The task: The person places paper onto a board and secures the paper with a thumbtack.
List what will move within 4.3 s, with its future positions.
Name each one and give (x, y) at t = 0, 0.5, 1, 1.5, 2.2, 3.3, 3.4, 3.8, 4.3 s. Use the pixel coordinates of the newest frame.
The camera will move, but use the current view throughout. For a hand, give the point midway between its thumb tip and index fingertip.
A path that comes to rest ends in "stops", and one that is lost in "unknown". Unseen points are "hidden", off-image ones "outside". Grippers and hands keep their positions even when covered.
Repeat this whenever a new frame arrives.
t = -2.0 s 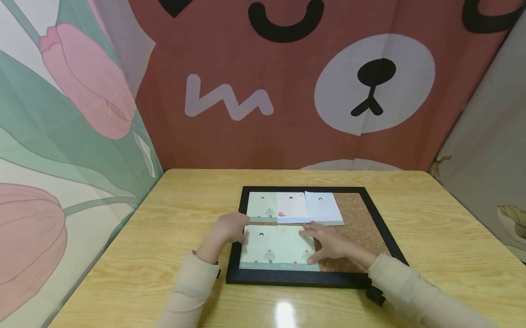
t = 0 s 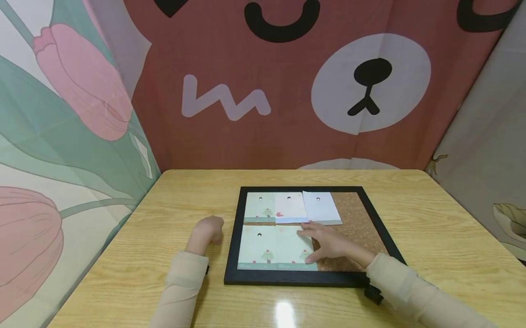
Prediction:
left hand: (220, 239) (216, 238) (215, 239) (216, 238) (217, 230) (221, 227) (221, 227) (223, 228) (231, 224)

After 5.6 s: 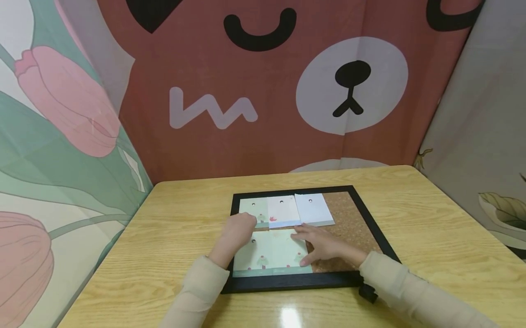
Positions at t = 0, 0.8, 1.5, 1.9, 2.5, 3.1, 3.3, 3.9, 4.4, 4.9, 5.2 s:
left hand: (252, 230) (275, 231) (280, 232) (285, 238) (287, 236) (289, 237) stops

